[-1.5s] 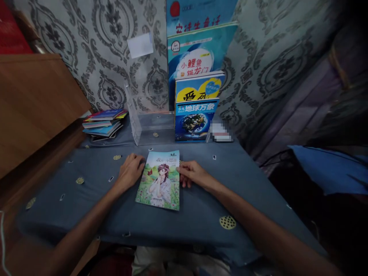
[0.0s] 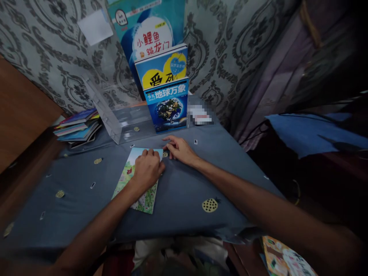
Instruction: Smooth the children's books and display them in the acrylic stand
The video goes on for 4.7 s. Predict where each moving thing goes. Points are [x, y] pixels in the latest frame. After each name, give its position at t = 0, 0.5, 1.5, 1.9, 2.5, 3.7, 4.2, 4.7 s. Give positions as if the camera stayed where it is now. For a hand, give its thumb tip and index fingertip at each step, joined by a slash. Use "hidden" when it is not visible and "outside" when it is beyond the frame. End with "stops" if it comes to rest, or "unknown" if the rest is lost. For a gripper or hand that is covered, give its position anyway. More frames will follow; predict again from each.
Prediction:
green children's book with girl on cover: [140, 179] [140, 177] [140, 178] [144, 167] [143, 169] stops
left hand: [160, 160]/[157, 160] [157, 158]/[156, 163] [145, 212]/[152, 182] [159, 194]/[159, 179] [158, 191]/[159, 186] [156, 170]/[161, 163] [154, 149]/[158, 145] [162, 184]/[164, 169]
right hand: [166, 146]/[160, 141] [169, 142]/[162, 136] [160, 155]/[156, 149] [154, 144]/[147, 141] [161, 181]/[155, 177] [163, 203]/[163, 207] [164, 201]/[161, 205] [164, 198]/[164, 205]

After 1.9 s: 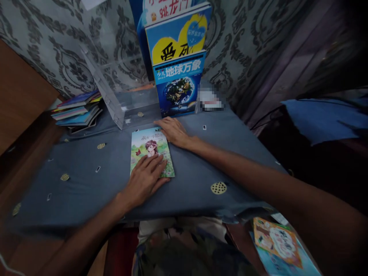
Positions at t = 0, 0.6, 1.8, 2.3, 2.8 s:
left hand: [168, 178]/[168, 164] [167, 175]/[168, 171] [165, 155]/[169, 149] [161, 134]/[165, 131] [170, 168]/[172, 154]
right hand: [160, 129]/[153, 126] [171, 166]/[164, 162] [174, 186]/[173, 190] [175, 184]/[171, 188] [175, 181]/[175, 189]

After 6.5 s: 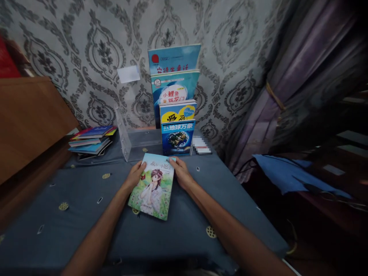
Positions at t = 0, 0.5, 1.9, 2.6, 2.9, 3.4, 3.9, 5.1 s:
left hand: [148, 161]/[148, 163] [153, 173]/[152, 169] [155, 180]/[152, 179] [157, 174]/[158, 169] [153, 170]/[151, 167] [161, 172]/[168, 166] [160, 194]/[173, 190] [140, 172]/[137, 168]
right hand: [167, 158]/[165, 160] [174, 161]/[172, 159] [175, 162]/[172, 161] [161, 173]/[156, 169] [159, 174]/[157, 167] [171, 165]/[166, 160] [167, 168]/[165, 162] [156, 198]/[155, 183]

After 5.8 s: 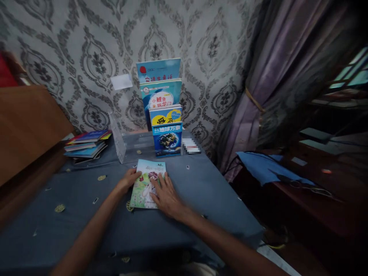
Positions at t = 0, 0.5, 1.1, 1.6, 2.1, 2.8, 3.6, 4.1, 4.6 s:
green children's book with girl on cover: [148, 183] [153, 178] [157, 163] [158, 160] [166, 138] [170, 140] stops
left hand: [146, 172]/[143, 174] [142, 166]/[143, 167] [143, 161]/[147, 157] [149, 160]/[147, 163] [155, 141]/[155, 138] [158, 142]/[158, 142] [156, 143]/[156, 145] stops
right hand: [153, 194]/[152, 180] [161, 175]/[163, 166] [170, 166]/[167, 164] [172, 162]/[168, 160] [180, 141]/[177, 142] [183, 139]/[178, 140] [182, 141]/[179, 136] [184, 138]/[179, 136] [183, 138]/[180, 136]

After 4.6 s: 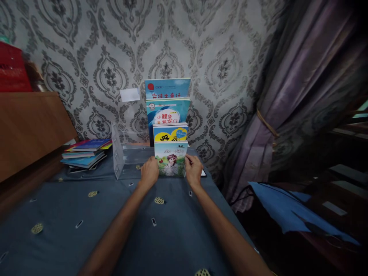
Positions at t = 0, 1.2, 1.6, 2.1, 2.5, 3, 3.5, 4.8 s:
left hand: [155, 161]/[155, 162] [153, 162]/[155, 162] [153, 163]/[155, 162] [152, 163]/[155, 163] [153, 163]/[155, 164] [154, 166]/[155, 165] [148, 170]/[152, 167] [78, 161]/[83, 161]
right hand: [186, 158]/[182, 156] [186, 158]/[182, 156] [185, 158]/[182, 156] [186, 158]/[182, 156] [185, 159]/[182, 156] [185, 161]/[183, 158] [183, 169]/[184, 165] [122, 220]/[116, 222]

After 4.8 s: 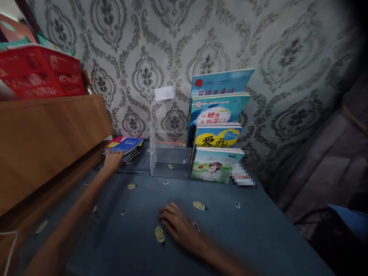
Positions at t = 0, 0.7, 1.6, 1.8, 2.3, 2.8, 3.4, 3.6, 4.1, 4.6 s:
blue notice booklet: [127, 145] [126, 207] [159, 223] [137, 215] [109, 191] [137, 211] [185, 231] [187, 230] [188, 227] [186, 223]
dark brown book: hidden [107, 241] [155, 267] [127, 253] [99, 214] [97, 202] [87, 188] [86, 188] [81, 188] [84, 184]
left hand: [120, 156]/[123, 156] [115, 213]/[117, 203] [143, 224]/[145, 208] [124, 213]/[128, 202] [100, 191]/[103, 184] [132, 214]/[135, 199] [114, 193]/[114, 186] [113, 188]/[113, 183] [109, 185]/[108, 182] [158, 200]/[158, 189]
right hand: [163, 220]/[157, 220] [162, 222]/[157, 224] [171, 214]/[170, 207] [148, 212]/[146, 206] [117, 190]/[114, 186] [142, 202]/[141, 196] [191, 217]/[188, 207] [195, 215]/[191, 206] [196, 213]/[193, 203] [195, 215]/[194, 200]

